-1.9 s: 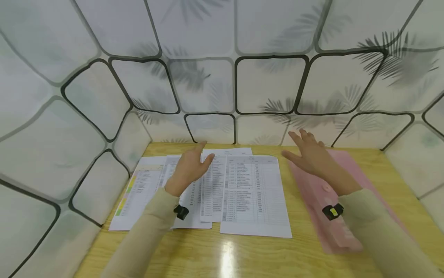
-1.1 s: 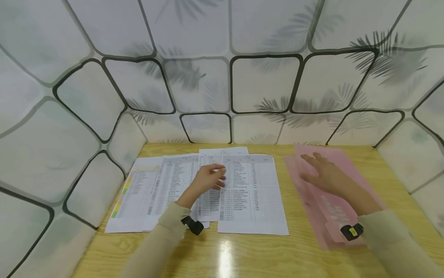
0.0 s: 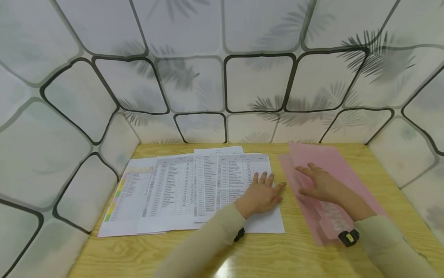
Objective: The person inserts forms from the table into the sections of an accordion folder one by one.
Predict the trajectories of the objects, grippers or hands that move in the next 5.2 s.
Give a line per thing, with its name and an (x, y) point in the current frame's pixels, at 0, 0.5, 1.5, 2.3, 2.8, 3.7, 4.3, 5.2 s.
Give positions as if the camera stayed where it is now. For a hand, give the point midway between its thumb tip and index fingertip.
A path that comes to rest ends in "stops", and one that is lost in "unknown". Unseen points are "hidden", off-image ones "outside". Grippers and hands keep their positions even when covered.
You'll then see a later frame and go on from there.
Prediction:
left hand: (284, 189) (290, 190) (290, 192) (289, 192) (290, 192) (251, 167) (214, 166) (215, 182)
right hand: (297, 179) (298, 182) (310, 171) (333, 157) (337, 155) (330, 158) (324, 162) (326, 162)

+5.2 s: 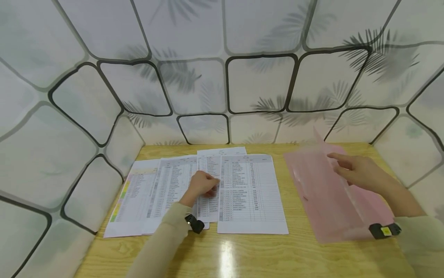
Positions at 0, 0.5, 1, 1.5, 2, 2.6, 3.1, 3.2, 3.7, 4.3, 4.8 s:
pink translucent accordion folder: (335, 190) (335, 190) (333, 190) (333, 190) (332, 190) (335, 190) (337, 190) (339, 190) (344, 192) stops
white printed form: (250, 192) (253, 191) (251, 190) (253, 190) (261, 182) (277, 177) (291, 179) (293, 179) (301, 180) (306, 182) (312, 183)
left hand: (218, 183) (222, 186) (224, 179) (226, 177) (230, 172) (246, 166) (260, 166) (262, 167) (272, 169) (277, 168) (283, 168)

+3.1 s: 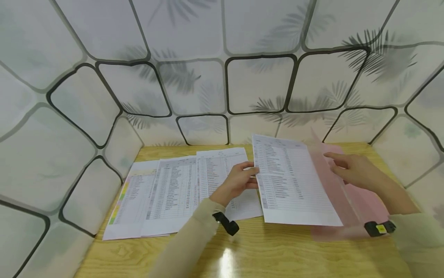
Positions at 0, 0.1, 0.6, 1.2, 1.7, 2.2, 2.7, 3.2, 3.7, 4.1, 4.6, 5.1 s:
pink translucent accordion folder: (337, 190) (339, 190) (344, 192) stops
white printed form: (291, 179) (293, 179) (301, 180) (306, 182) (311, 183) (313, 183) (314, 182) (316, 182) (318, 183) stops
left hand: (259, 167) (262, 167) (271, 170) (276, 169) (283, 169) (287, 169) (291, 169) (295, 171) (299, 170) stops

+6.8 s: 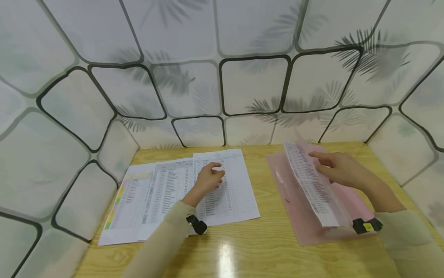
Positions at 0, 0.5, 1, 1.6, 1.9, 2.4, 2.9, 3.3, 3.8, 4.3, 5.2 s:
white printed form: (223, 185) (223, 185) (223, 186) (224, 186) (227, 186) (229, 183) (237, 182) (244, 185) (247, 188) (254, 188) (263, 187)
left hand: (223, 168) (204, 169) (193, 173) (196, 175) (198, 175) (200, 174) (208, 174) (214, 175) (216, 175) (224, 174) (231, 173)

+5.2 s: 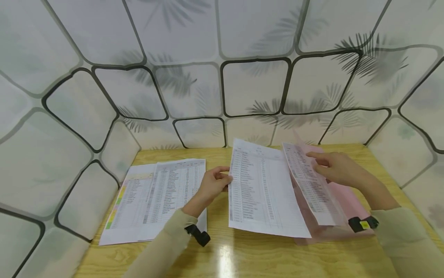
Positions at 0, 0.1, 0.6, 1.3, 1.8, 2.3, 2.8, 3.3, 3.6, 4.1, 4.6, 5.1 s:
white printed form: (264, 188) (264, 188) (269, 182) (276, 187) (279, 188) (281, 189) (283, 188) (287, 186) (289, 186) (291, 186) (292, 186) (287, 185)
left hand: (232, 173) (233, 173) (237, 171) (245, 178) (251, 177) (260, 180) (267, 178) (276, 180) (279, 181) (282, 180) (284, 179) (270, 176)

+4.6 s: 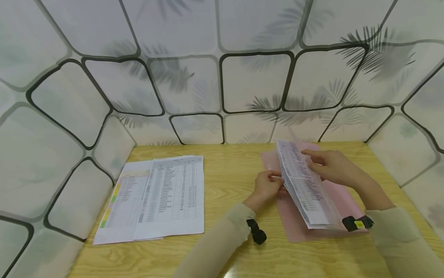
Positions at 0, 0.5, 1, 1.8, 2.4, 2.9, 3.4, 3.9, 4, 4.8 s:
white printed form: (173, 195) (173, 195) (173, 195) (173, 195) (173, 195) (173, 195) (173, 195) (175, 195) (177, 195) (190, 194)
left hand: (283, 178) (269, 174) (242, 173) (208, 172) (180, 175) (157, 177) (147, 183) (147, 184) (149, 184) (162, 186)

